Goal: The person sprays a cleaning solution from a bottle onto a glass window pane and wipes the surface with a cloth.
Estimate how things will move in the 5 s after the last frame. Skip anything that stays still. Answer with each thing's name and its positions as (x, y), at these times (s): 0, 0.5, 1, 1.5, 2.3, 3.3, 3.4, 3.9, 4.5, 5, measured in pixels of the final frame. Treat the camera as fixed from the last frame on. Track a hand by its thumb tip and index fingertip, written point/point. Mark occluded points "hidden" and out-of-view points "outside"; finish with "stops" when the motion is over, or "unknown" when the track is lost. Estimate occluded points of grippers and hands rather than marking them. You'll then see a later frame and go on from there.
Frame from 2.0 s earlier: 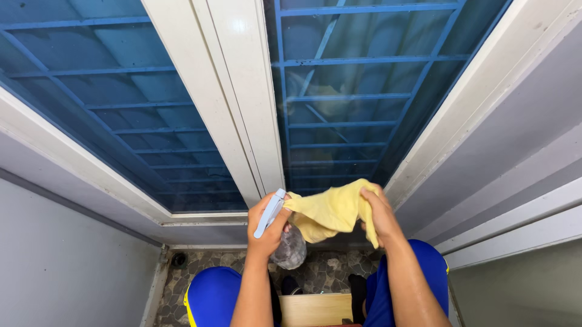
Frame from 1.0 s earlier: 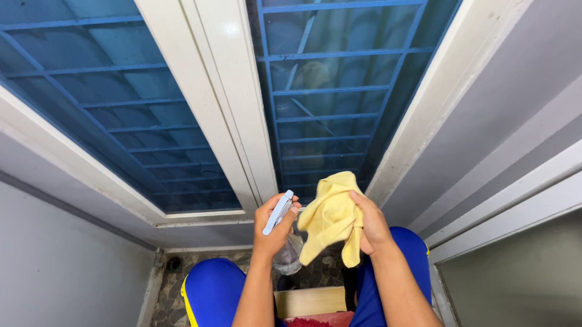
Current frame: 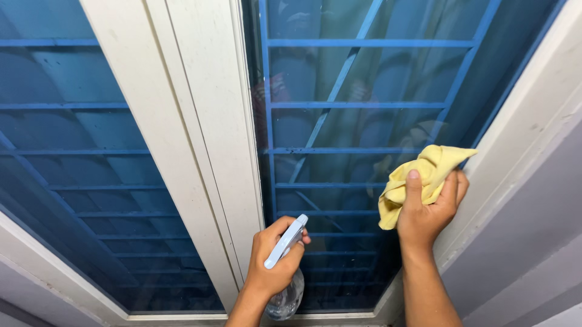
clear spray bottle with pale blue trigger head: (285, 272) (276, 260) (254, 270) (234, 272) (242, 269) (249, 269) stops
yellow cleaning cloth: (421, 180) (366, 200) (410, 172) (349, 185) (291, 199) (314, 196) (331, 190) (323, 202) (358, 195) (354, 200)
left hand: (300, 242)/(305, 234) (285, 232)/(292, 218) (267, 243)/(277, 230) (246, 244)/(255, 230) (256, 244)/(266, 230) (265, 244)/(275, 227) stops
right hand: (411, 170)/(440, 156) (349, 211)/(364, 194) (386, 172)/(412, 160) (347, 204)/(346, 186) (293, 215)/(286, 204) (305, 201)/(308, 192) (319, 199)/(324, 187) (313, 210)/(312, 201) (342, 196)/(349, 194) (345, 204)/(349, 198)

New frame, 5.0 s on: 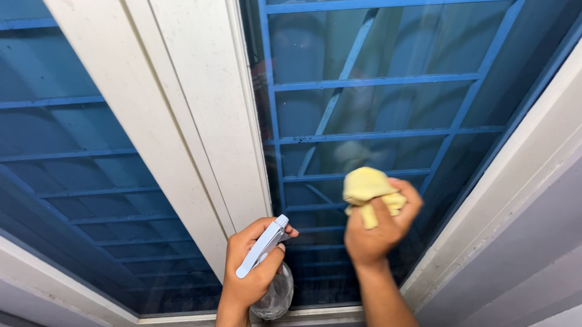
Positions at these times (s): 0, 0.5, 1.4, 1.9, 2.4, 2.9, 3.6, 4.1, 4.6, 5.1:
clear spray bottle with pale blue trigger head: (268, 273) (262, 273) (259, 277) (261, 273) (259, 274) (249, 276) (263, 271) (264, 273) stops
yellow cleaning cloth: (372, 193) (337, 201) (338, 199) (383, 184) (348, 199) (340, 202) (349, 197) (382, 186) (365, 194) (342, 206)
left hand: (280, 248)/(290, 229) (274, 246)/(284, 228) (270, 249)/(280, 226) (274, 245)/(281, 226) (269, 246)/(275, 225) (257, 247)/(266, 227) (273, 244)/(279, 223) (276, 248)/(282, 224) stops
right hand: (362, 199)/(366, 192) (324, 208)/(330, 202) (326, 207)/(328, 202) (363, 194)/(372, 180) (342, 205)/(343, 200) (333, 208)/(331, 202) (337, 204)/(339, 197) (369, 196)/(374, 186) (358, 201)/(361, 196) (334, 212)/(333, 208)

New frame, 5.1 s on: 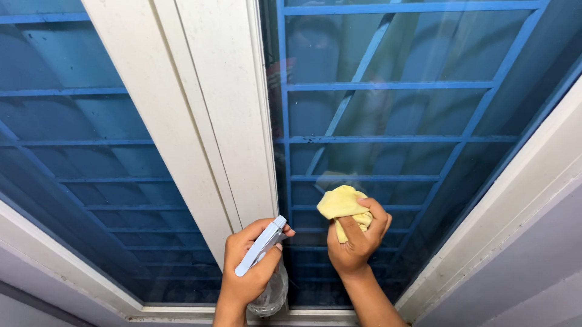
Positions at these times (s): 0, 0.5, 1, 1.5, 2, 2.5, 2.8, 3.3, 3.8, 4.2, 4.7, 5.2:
clear spray bottle with pale blue trigger head: (266, 272) (264, 272) (260, 272) (257, 267) (260, 244) (259, 245) (259, 246) (273, 247) (273, 244) (288, 246) (332, 255) (365, 248)
yellow cleaning cloth: (345, 209) (379, 189) (369, 192) (371, 188) (327, 203) (311, 178) (364, 194) (325, 174) (465, 170) (365, 185) (431, 200) (489, 152)
left hand: (277, 246)/(286, 225) (278, 247)/(288, 227) (272, 245)/(280, 225) (268, 241)/(277, 228) (276, 219)/(289, 202) (271, 219)/(282, 199) (272, 219)/(283, 200) (286, 223)/(297, 205) (287, 221)/(300, 201) (303, 224)/(318, 209) (350, 231)/(365, 218) (385, 222)/(397, 208)
right hand: (336, 214)/(336, 210) (361, 199)/(372, 188) (360, 202)/(366, 193) (354, 194)/(360, 182) (321, 212)/(320, 210) (308, 194)/(305, 188) (367, 207)/(360, 203) (314, 191)/(313, 186) (443, 174)/(461, 165) (356, 195)/(360, 184) (420, 208)/(432, 202) (466, 160)/(492, 149)

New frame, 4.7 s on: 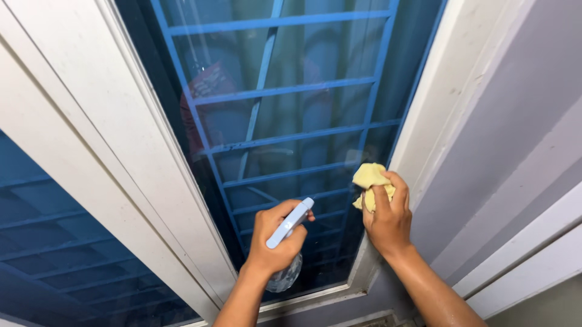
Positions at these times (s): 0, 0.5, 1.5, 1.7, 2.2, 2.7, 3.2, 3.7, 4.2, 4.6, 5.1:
clear spray bottle with pale blue trigger head: (286, 251) (312, 239) (308, 238) (310, 236) (308, 241) (289, 257) (284, 256) (274, 257) (275, 292) outside outside
yellow cleaning cloth: (373, 184) (409, 136) (400, 179) (404, 169) (394, 145) (390, 142) (405, 159) (323, 161) (345, 216) (314, 273) (313, 275)
left hand: (299, 226)/(311, 211) (327, 213)/(336, 198) (326, 211)/(339, 194) (326, 212)/(340, 195) (326, 216)/(337, 200) (304, 231)/(317, 213) (298, 227)/(308, 206) (287, 228)/(298, 212) (286, 260)/(294, 240) (306, 315)/(312, 297) (262, 309)/(269, 295)
right hand: (366, 193)/(373, 186) (393, 145)/(410, 133) (388, 182)/(397, 176) (390, 174)/(402, 169) (379, 155)/(388, 141) (376, 145)/(395, 127) (394, 164)/(406, 148) (317, 169)/(310, 159) (348, 204)/(360, 191) (314, 266)/(317, 261) (350, 252)/(345, 251)

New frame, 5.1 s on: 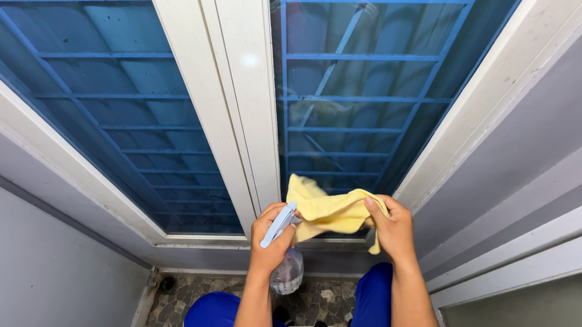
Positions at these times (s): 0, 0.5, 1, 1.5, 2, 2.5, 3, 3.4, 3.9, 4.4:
clear spray bottle with pale blue trigger head: (284, 252) (282, 260) (307, 271) (295, 263) (281, 260) (271, 259) (273, 252) (306, 271) (294, 281) (278, 267)
yellow cleaning cloth: (335, 211) (338, 215) (329, 205) (326, 248) (325, 241) (323, 229) (331, 235) (315, 219) (340, 224) (362, 210)
left hand: (291, 226)/(298, 216) (293, 236)/(301, 222) (323, 254)/(334, 244) (309, 245)/(317, 236) (292, 239)/(300, 228) (284, 238)/(294, 227) (285, 236)/(297, 224) (320, 261)/(332, 250) (310, 267)/(324, 254) (297, 238)/(299, 235)
right hand: (369, 200)/(364, 200) (364, 193)/(356, 182) (348, 194)/(348, 175) (326, 249)/(321, 232) (337, 228)/(333, 233) (346, 222)/(347, 226) (352, 217)/(343, 223) (348, 208)/(318, 206) (345, 223)/(341, 214) (375, 206)/(366, 197)

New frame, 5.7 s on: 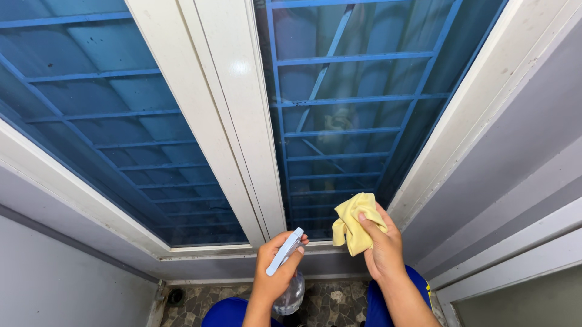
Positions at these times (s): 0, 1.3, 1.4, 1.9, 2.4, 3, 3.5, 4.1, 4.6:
clear spray bottle with pale blue trigger head: (286, 276) (290, 282) (291, 282) (294, 284) (296, 289) (291, 283) (297, 282) (297, 288) (300, 294)
yellow cleaning cloth: (357, 222) (355, 231) (355, 233) (356, 237) (359, 239) (351, 215) (339, 234) (341, 246) (341, 261)
left hand: (302, 248)/(306, 238) (306, 255)/(310, 245) (307, 255)/(311, 246) (309, 259)/(314, 249) (312, 265)/(317, 254) (307, 257)/(311, 247) (311, 254)/(315, 244) (314, 262)/(315, 245) (320, 274)/(323, 257)
right hand: (362, 215)/(366, 199) (364, 221)/(364, 211) (364, 221)/(364, 211) (365, 225)/(364, 217) (369, 229)/(369, 219) (357, 207)/(360, 193) (346, 225)/(346, 209) (354, 245)/(345, 224) (356, 260)/(339, 237)

